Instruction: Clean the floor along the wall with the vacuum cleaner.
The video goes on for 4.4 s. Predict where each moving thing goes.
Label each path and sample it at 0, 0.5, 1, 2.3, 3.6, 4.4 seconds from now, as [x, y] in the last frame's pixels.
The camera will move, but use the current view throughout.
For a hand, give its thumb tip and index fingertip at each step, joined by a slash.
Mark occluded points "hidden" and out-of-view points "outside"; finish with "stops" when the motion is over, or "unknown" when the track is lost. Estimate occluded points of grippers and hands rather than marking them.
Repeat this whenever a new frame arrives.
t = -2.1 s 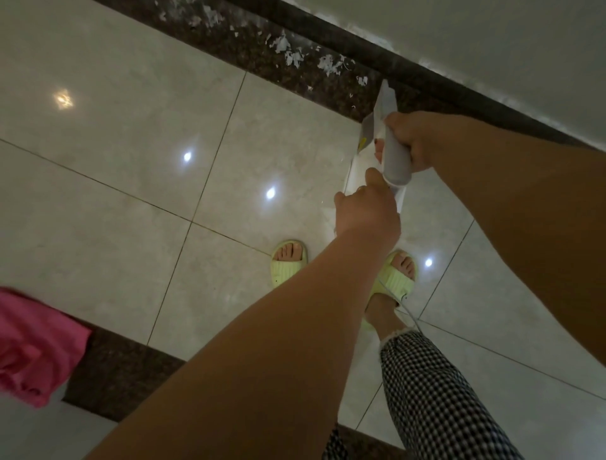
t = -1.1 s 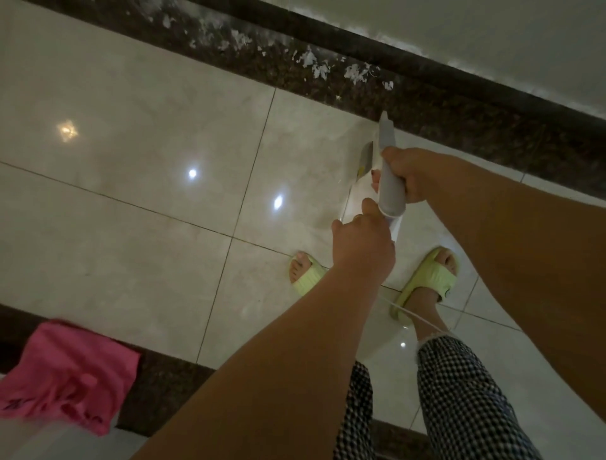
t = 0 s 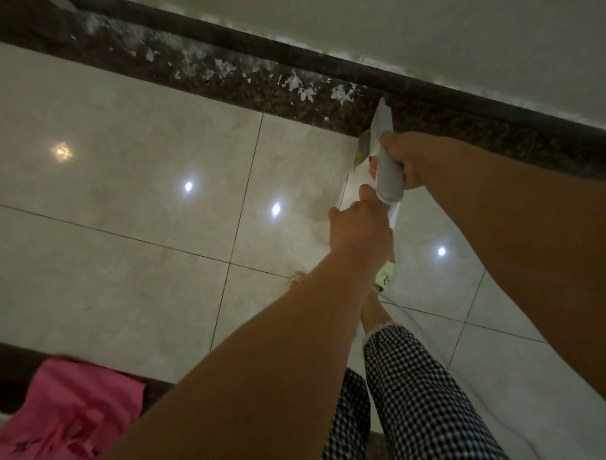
white and gray handheld vacuum cleaner: [374, 172] [377, 171] [378, 171] [341, 174] [328, 176] [272, 187]
left hand: [388, 221]/[373, 198] [392, 223]/[375, 196] [399, 221]/[379, 200] [356, 224]/[337, 200] [342, 225]/[325, 201] [277, 238]/[261, 212]
right hand: [373, 139]/[376, 157] [376, 136]/[377, 156] [374, 135]/[372, 157] [341, 139]/[343, 159] [328, 140]/[330, 159] [277, 151]/[283, 170]

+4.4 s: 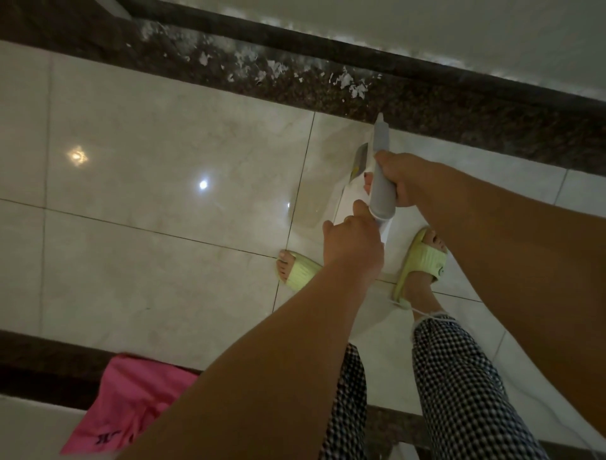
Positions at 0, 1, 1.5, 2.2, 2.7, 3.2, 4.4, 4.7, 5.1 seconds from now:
white and gray handheld vacuum cleaner: [368, 187] [382, 137] [377, 133] [370, 154] [373, 144] [375, 137] [357, 161] [358, 153] [362, 141]
left hand: [380, 235]/[363, 211] [389, 186]/[378, 165] [394, 181]/[377, 160] [385, 201]/[369, 180] [391, 190]/[372, 168] [389, 186]/[375, 162] [367, 209]/[355, 189] [373, 200]/[356, 178] [380, 186]/[362, 166]
right hand: [370, 152]/[372, 170] [384, 106]/[384, 126] [378, 102]/[380, 120] [370, 122]/[372, 140] [372, 113]/[376, 129] [373, 103]/[377, 123] [357, 127]/[359, 146] [356, 120]/[360, 139] [358, 108]/[365, 128]

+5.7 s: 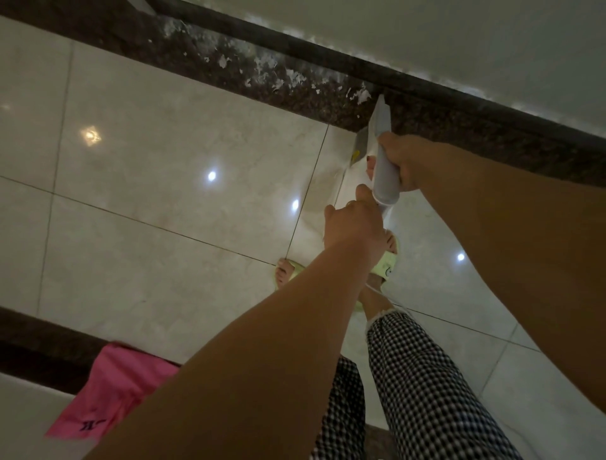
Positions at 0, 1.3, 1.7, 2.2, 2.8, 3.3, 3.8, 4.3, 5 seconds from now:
white and gray handheld vacuum cleaner: [371, 172] [345, 195] [355, 180] [361, 161] [340, 179] [343, 168] [354, 152] [338, 153] [264, 143]
left hand: [383, 223]/[369, 198] [349, 247]/[342, 225] [365, 228]/[354, 208] [375, 210]/[358, 187] [351, 229]/[338, 208] [357, 218]/[340, 195] [371, 202]/[351, 178] [352, 200]/[331, 179] [262, 190]/[251, 167]
right hand: [370, 139]/[374, 157] [348, 162]/[348, 180] [355, 146]/[362, 163] [359, 128]/[367, 146] [340, 146]/[344, 163] [341, 135]/[346, 154] [349, 118]/[354, 141] [332, 117]/[338, 135] [270, 111]/[275, 129]

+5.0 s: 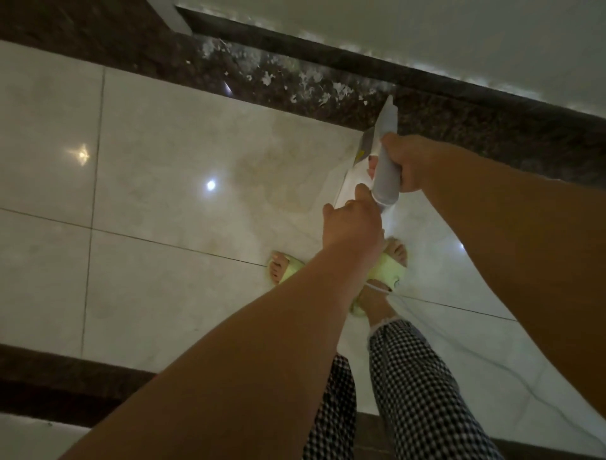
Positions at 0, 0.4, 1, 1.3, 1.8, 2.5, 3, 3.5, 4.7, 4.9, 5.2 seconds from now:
white and gray handheld vacuum cleaner: [372, 172] [379, 161] [383, 165] [386, 160] [373, 179] [364, 182] [369, 162] [360, 177] [360, 175] [354, 182] [342, 184]
left hand: [378, 221]/[365, 198] [388, 210]/[373, 185] [399, 215]/[381, 194] [401, 208]/[383, 184] [381, 232]/[370, 209] [372, 235]/[360, 213] [382, 212]/[367, 188] [374, 228]/[357, 204] [380, 225]/[358, 199] [373, 234]/[351, 207] [360, 236]/[339, 212]
right hand: [374, 138]/[376, 155] [375, 128]/[384, 146] [385, 132]/[387, 149] [386, 128]/[388, 145] [373, 146]/[375, 163] [366, 147]/[366, 164] [365, 127]/[373, 146] [362, 142]/[364, 159] [354, 141]/[359, 157] [352, 148]/[357, 165] [342, 149]/[347, 166]

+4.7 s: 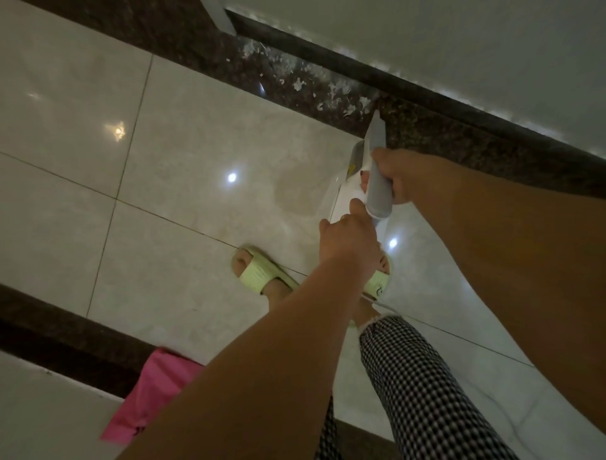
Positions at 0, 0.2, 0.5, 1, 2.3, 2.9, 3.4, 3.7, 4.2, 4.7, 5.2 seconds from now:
white and gray handheld vacuum cleaner: [365, 185] [359, 191] [348, 191] [351, 175] [324, 189] [318, 177] [318, 175] [300, 181] [291, 171] [308, 149] [311, 147]
left hand: [376, 234]/[360, 207] [369, 241]/[352, 213] [356, 242]/[340, 216] [357, 222]/[345, 200] [325, 239]/[317, 210] [316, 229]/[310, 201] [317, 229]/[312, 199] [299, 235]/[294, 203] [285, 219]/[280, 195] [305, 198]/[295, 173] [308, 197]/[301, 171]
right hand: [365, 154]/[369, 169] [363, 159]/[365, 176] [353, 160]/[357, 176] [349, 144]/[357, 162] [333, 156]/[332, 175] [324, 145]/[329, 162] [328, 144]/[330, 160] [308, 150]/[310, 165] [301, 140]/[303, 158] [313, 120]/[320, 138] [316, 116]/[320, 134]

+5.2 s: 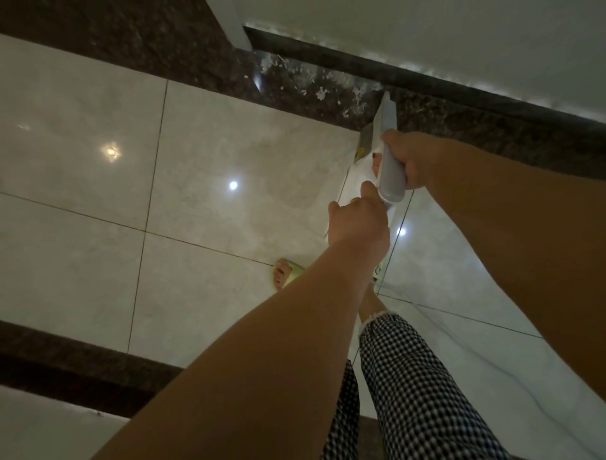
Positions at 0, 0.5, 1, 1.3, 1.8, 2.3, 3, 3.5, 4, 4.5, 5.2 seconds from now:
white and gray handheld vacuum cleaner: [376, 168] [365, 178] [355, 184] [359, 170] [364, 158] [342, 188] [327, 197] [339, 177] [347, 166] [350, 160] [327, 188]
left hand: [380, 221]/[371, 195] [371, 231]/[359, 206] [362, 235]/[349, 211] [365, 222]/[354, 199] [367, 212]/[359, 186] [346, 240]/[335, 212] [332, 249]/[320, 225] [345, 228]/[333, 204] [352, 220]/[341, 195] [355, 214]/[344, 188] [339, 238]/[322, 214]
right hand: [376, 135]/[378, 152] [363, 144]/[367, 162] [353, 152]/[357, 167] [357, 140]/[358, 157] [364, 126]/[366, 144] [342, 157]/[343, 174] [325, 166]/[330, 180] [339, 145]/[342, 161] [344, 133]/[349, 150] [346, 128]/[353, 144] [326, 154]/[331, 170]

